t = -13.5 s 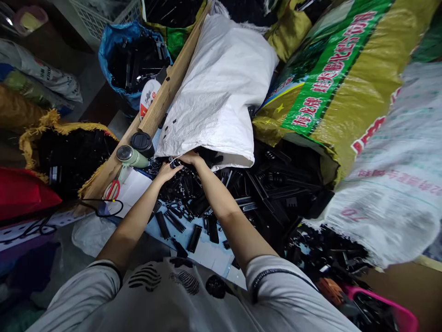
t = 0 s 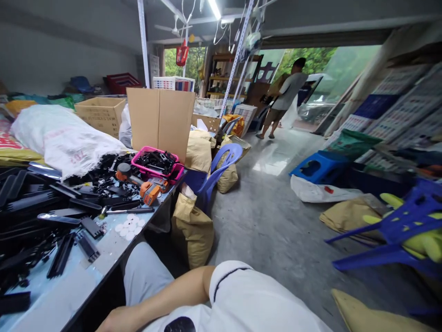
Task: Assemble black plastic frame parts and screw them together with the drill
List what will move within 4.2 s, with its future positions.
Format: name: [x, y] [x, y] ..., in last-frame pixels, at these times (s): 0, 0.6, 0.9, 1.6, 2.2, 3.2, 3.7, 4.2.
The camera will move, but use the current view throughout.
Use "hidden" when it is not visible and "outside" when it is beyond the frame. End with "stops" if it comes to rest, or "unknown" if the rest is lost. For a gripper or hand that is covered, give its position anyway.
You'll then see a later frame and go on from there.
long black plastic frame part: hidden hidden hidden hidden hidden hidden [50, 302] [54, 267]

